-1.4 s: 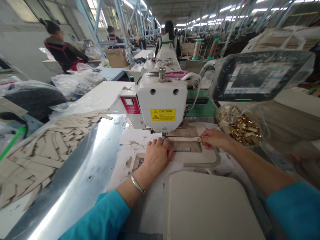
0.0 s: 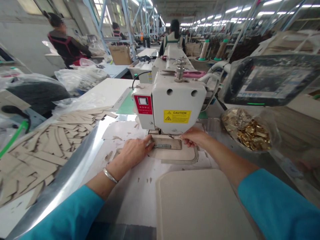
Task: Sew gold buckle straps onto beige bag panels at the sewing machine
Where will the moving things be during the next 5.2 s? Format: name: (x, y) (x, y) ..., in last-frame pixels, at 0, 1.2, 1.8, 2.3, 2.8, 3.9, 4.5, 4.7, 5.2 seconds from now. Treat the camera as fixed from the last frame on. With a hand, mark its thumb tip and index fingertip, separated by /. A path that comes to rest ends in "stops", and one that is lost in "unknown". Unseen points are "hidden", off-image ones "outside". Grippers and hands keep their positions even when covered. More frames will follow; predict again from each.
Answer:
beige bag panel: (173, 146) (197, 145) (199, 144) hidden hidden hidden hidden hidden hidden
beige bag panel: (201, 207) (201, 207) (201, 207) outside outside (258, 193) (245, 170) (242, 165) (242, 160)
gold buckle: (179, 137) (205, 138) hidden hidden hidden hidden hidden hidden hidden
beige strap: (164, 136) (188, 138) (192, 139) hidden hidden hidden hidden hidden hidden
left hand: (153, 143)/(150, 138) (214, 182)/(205, 169) (235, 210)/(233, 180) (235, 207)/(241, 196) outside/(253, 212) (214, 192)/(213, 196) (195, 172)/(200, 171) (210, 178)/(213, 163) (227, 178)/(220, 168)
right hand: (181, 138)/(183, 139) (204, 140)/(207, 140) (213, 137)/(216, 139) unknown

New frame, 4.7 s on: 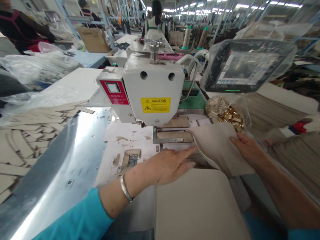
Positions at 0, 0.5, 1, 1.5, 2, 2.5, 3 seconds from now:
beige bag panel: (221, 148) (220, 144) (200, 140) (181, 136) (180, 136) stops
left hand: (193, 164)/(196, 150) (207, 162)/(202, 154) (184, 154)/(179, 153) (160, 158)/(166, 149) (158, 163)/(162, 151) (158, 163)/(166, 154) (160, 165)/(168, 154)
right hand: (227, 138)/(224, 137) (235, 136)/(231, 134) (211, 131)/(210, 134) (196, 126)/(194, 127) (194, 126)/(194, 126) (210, 148)/(200, 143) (212, 159)/(200, 153)

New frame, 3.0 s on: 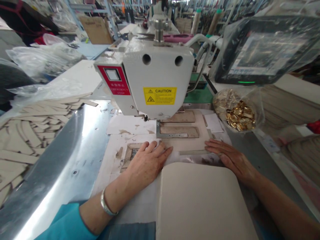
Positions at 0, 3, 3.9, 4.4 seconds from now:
gold buckle: hidden (237, 116) (197, 128) (199, 130)
beige strap: hidden (144, 145) (186, 134) (186, 132)
left hand: (164, 160)/(172, 149) (148, 150)/(151, 147) (186, 138)/(182, 140) (189, 139)/(188, 141)
right hand: (219, 157)/(206, 149) (234, 112)/(237, 111) (197, 134)/(194, 124) (201, 131)/(196, 126)

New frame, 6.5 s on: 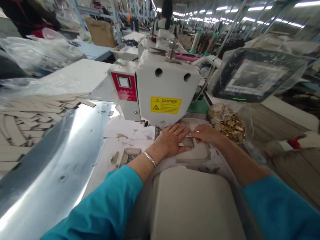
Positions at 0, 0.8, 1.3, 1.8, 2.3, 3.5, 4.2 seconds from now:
beige bag panel: (186, 144) (186, 144) (186, 144) (186, 144) (187, 143) (176, 142) (154, 140)
gold buckle: (194, 134) (193, 136) (193, 136) (193, 135) (192, 135) (183, 134) (163, 131)
beige strap: (180, 133) (179, 135) (180, 135) (179, 134) (177, 134) (167, 133) (147, 130)
right hand: (189, 134)/(195, 138) (191, 133)/(196, 132) (190, 133)/(194, 132) (190, 134)/(194, 134) (191, 134)/(194, 134) (183, 135)/(185, 138) (163, 132)/(164, 134)

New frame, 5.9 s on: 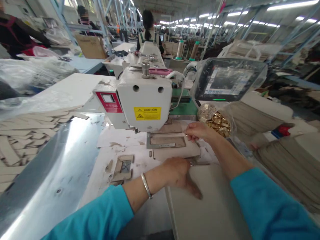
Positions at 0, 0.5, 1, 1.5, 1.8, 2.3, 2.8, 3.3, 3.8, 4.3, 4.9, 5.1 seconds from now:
beige bag panel: (175, 141) (203, 160) (270, 204) stops
beige bag panel: (210, 203) (218, 208) (176, 211) (182, 218) (223, 194) (202, 139) (188, 140) (177, 142) (176, 141) (172, 143) stops
stack of beige panels: (208, 211) (208, 211) (184, 223) (184, 205) stops
left hand: (202, 202)/(189, 176) (199, 202)/(202, 175) (172, 183)/(178, 169) (175, 186)/(183, 179) (183, 190)/(179, 177) (155, 161)/(164, 160) (176, 180)/(184, 168) (167, 184)/(165, 165) (169, 184)/(162, 164) (169, 178)/(165, 166) stops

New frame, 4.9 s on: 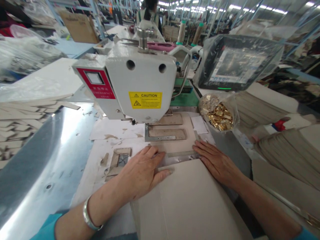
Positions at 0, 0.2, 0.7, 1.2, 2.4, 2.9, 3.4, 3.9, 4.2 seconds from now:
gold buckle: hidden hidden hidden hidden hidden hidden (194, 130) (180, 135) hidden
beige strap: hidden hidden hidden hidden hidden hidden (89, 142) (165, 130) (162, 129)
left hand: (170, 171)/(166, 158) (170, 171)/(166, 158) (170, 171)/(166, 159) (170, 171)/(166, 159) (165, 177)/(164, 161) unknown
right hand: (202, 158)/(193, 147) (203, 158)/(194, 148) (189, 127)/(190, 118) (188, 127)/(188, 119) unknown

